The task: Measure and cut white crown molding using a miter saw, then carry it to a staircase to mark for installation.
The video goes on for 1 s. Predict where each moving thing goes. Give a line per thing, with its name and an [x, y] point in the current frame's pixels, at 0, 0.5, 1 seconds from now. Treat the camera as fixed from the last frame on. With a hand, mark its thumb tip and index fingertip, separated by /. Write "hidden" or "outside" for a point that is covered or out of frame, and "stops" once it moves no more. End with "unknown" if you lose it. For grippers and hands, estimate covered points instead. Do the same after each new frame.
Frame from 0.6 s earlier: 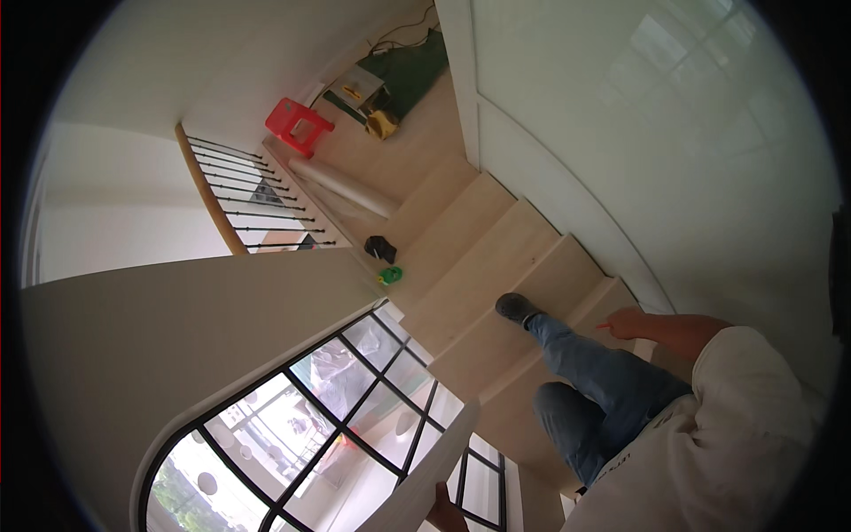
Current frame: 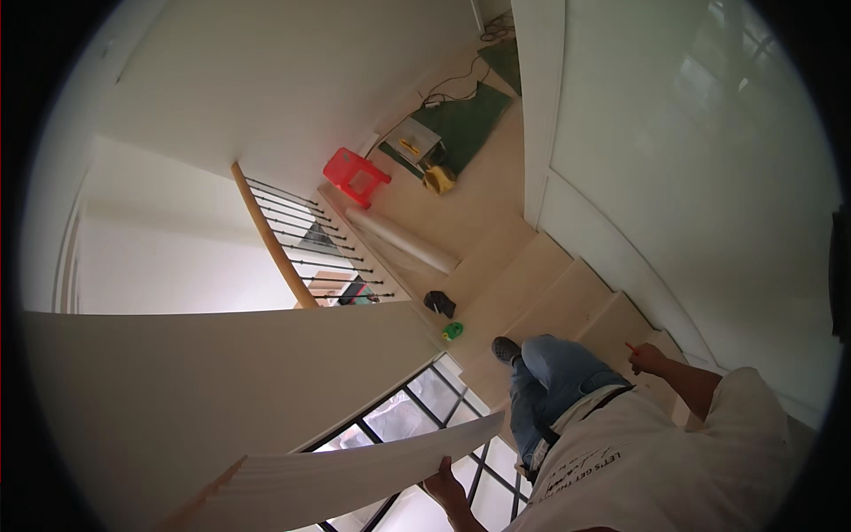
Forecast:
long white crown molding: [326, 481] [299, 282] [320, 167]
red pencil: [630, 347] [532, 233] [465, 179]
left hand: [446, 456]/[434, 449] [380, 346]/[362, 344] [366, 241]/[366, 244]
right hand: [629, 361]/[632, 366] [530, 241]/[537, 249] [468, 185]/[471, 191]

